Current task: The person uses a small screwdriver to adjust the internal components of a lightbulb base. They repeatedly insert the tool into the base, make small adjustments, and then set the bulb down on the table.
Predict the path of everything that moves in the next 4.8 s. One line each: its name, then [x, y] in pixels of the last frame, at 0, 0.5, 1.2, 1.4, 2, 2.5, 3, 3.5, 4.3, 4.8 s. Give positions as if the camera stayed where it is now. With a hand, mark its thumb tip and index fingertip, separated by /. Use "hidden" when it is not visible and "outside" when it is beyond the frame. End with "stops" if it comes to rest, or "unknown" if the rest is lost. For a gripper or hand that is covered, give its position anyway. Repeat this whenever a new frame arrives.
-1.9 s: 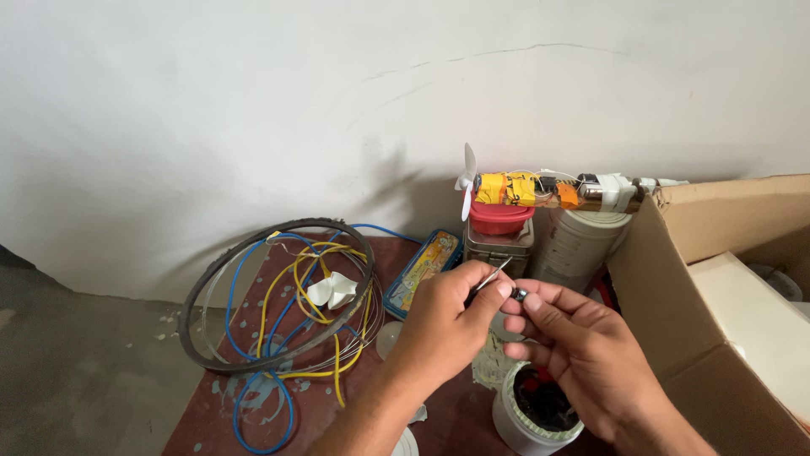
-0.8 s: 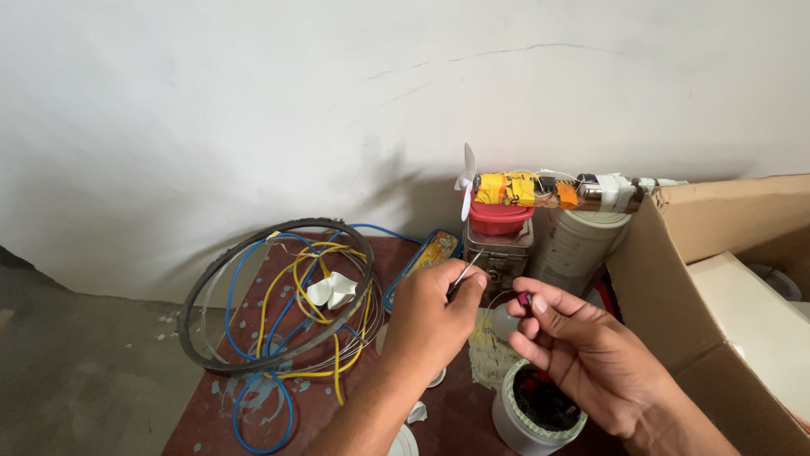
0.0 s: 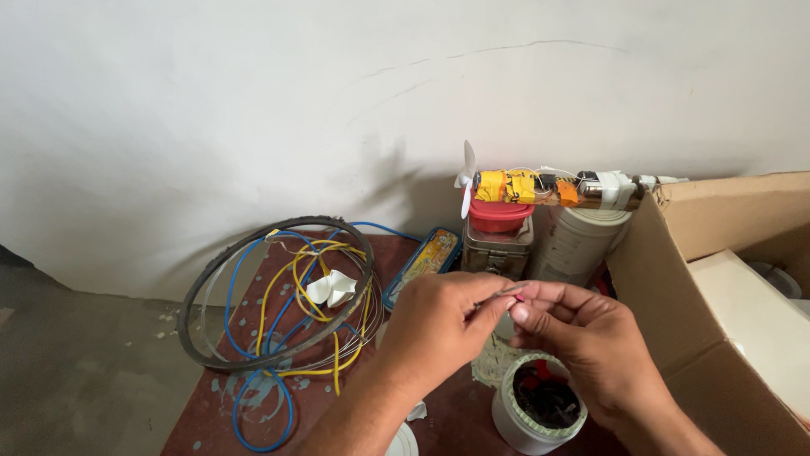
small screwdriver with black handle: [496, 296] [482, 287] [492, 268] [494, 267] [499, 295] [521, 310] [544, 304] [505, 292] [515, 291] [521, 291]
small dark bulb component with wire coil: [518, 300] [522, 293] [531, 291] [539, 289] [527, 293] [528, 310] [532, 294] [536, 280] [543, 282] [538, 287]
left hand: [506, 304]/[510, 286] [512, 297]/[511, 290] [513, 286]/[522, 292] [496, 267]/[486, 287] [518, 300]/[525, 278] [523, 314]/[528, 300] [535, 308]/[529, 301] [512, 296]/[500, 291] [536, 322]/[533, 299] [517, 304]/[503, 302]
right hand: [525, 308]/[514, 294] [533, 303]/[516, 294] [540, 302]/[521, 291] [548, 301]/[533, 286] [538, 299]/[518, 295] [536, 311]/[519, 307] [545, 307]/[532, 301] [548, 288]/[531, 274] [550, 295]/[546, 276] [543, 298]/[533, 278]

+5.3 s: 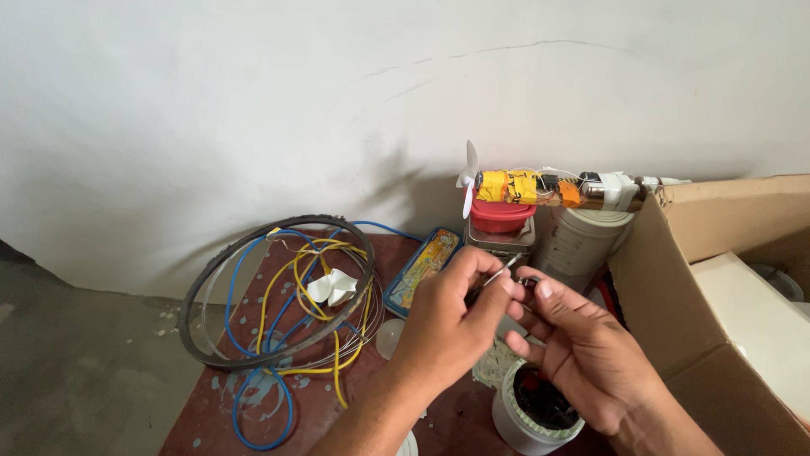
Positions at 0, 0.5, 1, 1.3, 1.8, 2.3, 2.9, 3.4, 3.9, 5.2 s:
small screwdriver with black handle: [489, 280] [485, 279] [484, 286] [484, 283] [483, 286] [491, 288] [484, 287] [466, 277] [482, 283] [490, 283]
left hand: [507, 279]/[505, 277] [505, 283]/[500, 271] [514, 291]/[514, 277] [514, 288]/[513, 281] [515, 293]/[515, 280] [524, 304]/[515, 295] [506, 285]/[505, 281] [494, 281]/[480, 284] [510, 289]/[508, 276] [503, 278]/[505, 276]
right hand: [548, 291]/[519, 278] [540, 293]/[510, 280] [532, 297]/[521, 280] [529, 302]/[528, 278] [531, 302]/[530, 277] [531, 300]/[532, 278] [530, 306]/[522, 280] [524, 306]/[522, 280] [526, 304]/[523, 279] [548, 288]/[524, 272]

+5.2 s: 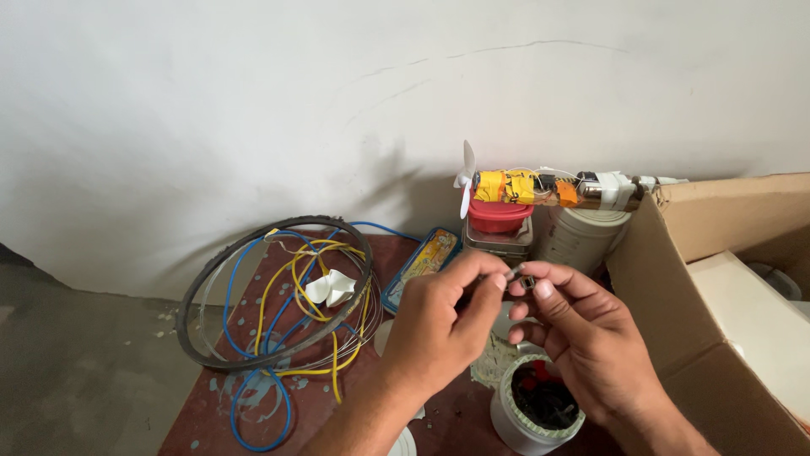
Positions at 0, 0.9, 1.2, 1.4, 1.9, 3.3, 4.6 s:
small screwdriver with black handle: [487, 284] [502, 290] [506, 295] [503, 295] [487, 286] [500, 282] [473, 273]
small dark bulb component with wire coil: [526, 282] [535, 283] [537, 287] [532, 288] [525, 287] [511, 305] [528, 291]
left hand: [501, 278]/[502, 276] [507, 294]/[509, 283] [516, 299]/[513, 290] [514, 297]/[512, 293] [516, 292]/[509, 278] [511, 303]/[489, 301] [492, 296]/[483, 304]
right hand: [545, 289]/[522, 272] [549, 287]/[531, 274] [548, 294]/[536, 278] [545, 294]/[532, 278] [538, 295]/[523, 278] [521, 309]/[505, 298] [545, 292]/[526, 288]

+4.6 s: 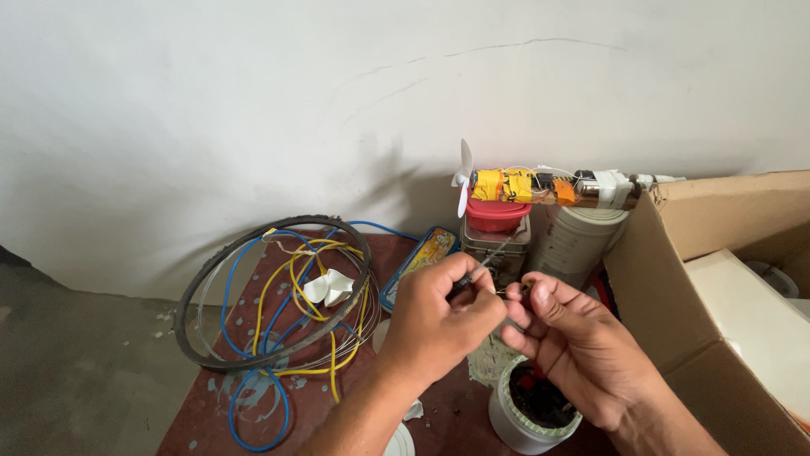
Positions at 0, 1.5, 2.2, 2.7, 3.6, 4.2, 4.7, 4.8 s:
small screwdriver with black handle: [472, 272] [339, 224] [404, 282] [435, 309] [463, 321] [490, 333] [488, 300] [498, 300]
small dark bulb component with wire coil: [526, 290] [555, 274] [562, 269] [570, 265] [536, 277] [508, 301] hidden hidden
left hand: [491, 295]/[482, 302] [354, 234]/[350, 252] [375, 249]/[380, 257] [433, 314]/[435, 316] [519, 338]/[514, 355] [494, 316]/[491, 331] [493, 314]/[491, 328] [504, 316]/[501, 333]
right hand: [543, 291]/[525, 286] [570, 276]/[553, 272] [580, 271]/[570, 267] [591, 265]/[570, 266] [557, 281]/[539, 278] [527, 294]/[505, 298] [509, 311]/[500, 300] [508, 305]/[500, 293]

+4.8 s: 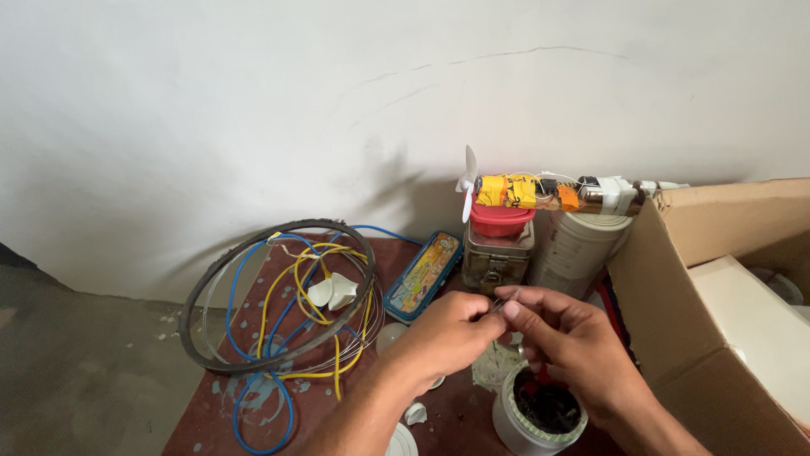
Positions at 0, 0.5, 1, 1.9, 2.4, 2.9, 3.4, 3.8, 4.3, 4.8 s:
small screwdriver with black handle: [500, 304] [547, 308] [583, 314] [519, 314] [522, 322] [581, 298] [533, 314] [554, 303] [531, 312] [534, 325]
left hand: [507, 321]/[504, 338] [429, 282]/[427, 283] [432, 298]/[433, 293] [488, 337]/[478, 334] [397, 269]/[400, 267] [382, 268]/[377, 271] [463, 280]/[461, 274] [527, 322]/[523, 321] [504, 307]/[501, 304] [502, 318]/[500, 314]
right hand: [510, 309]/[502, 297] [577, 277]/[561, 284] [591, 275]/[567, 275] [503, 334]/[491, 321] [509, 341]/[514, 364] [567, 305]/[562, 324] [516, 322]/[523, 350] [532, 311]/[531, 342] [540, 326]/[528, 310] [521, 343]/[517, 320]

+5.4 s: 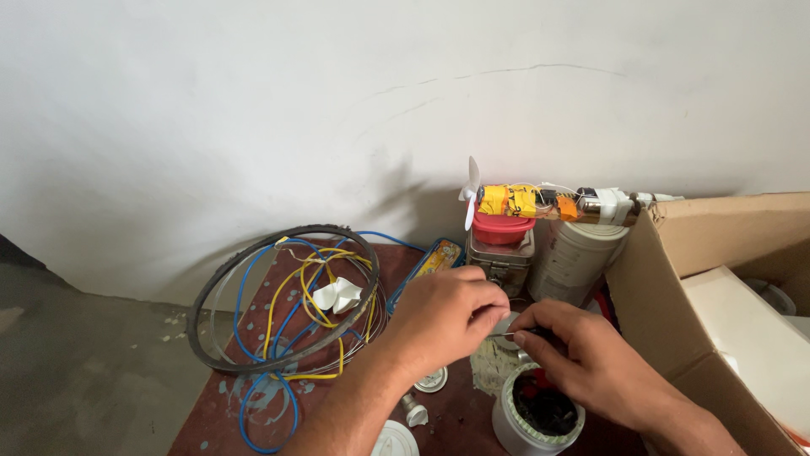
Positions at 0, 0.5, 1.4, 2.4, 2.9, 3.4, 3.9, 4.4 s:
small screwdriver with black handle: [526, 333] [547, 305] [534, 304] [542, 309] [539, 328] [531, 340] [536, 330] [536, 299]
left hand: [504, 314]/[500, 309] [527, 326]/[526, 318] [509, 322]/[510, 317] [512, 334]/[515, 327] [502, 321]/[506, 318] [496, 322]/[501, 319] [496, 330]/[499, 326] [515, 323]/[517, 321]
right hand: [518, 341]/[514, 335] [542, 311]/[548, 303] [543, 312]/[540, 314] [539, 314]/[544, 322] [532, 334]/[537, 331] [524, 344]/[530, 345] [526, 336]/[531, 334] [546, 305]/[542, 302]

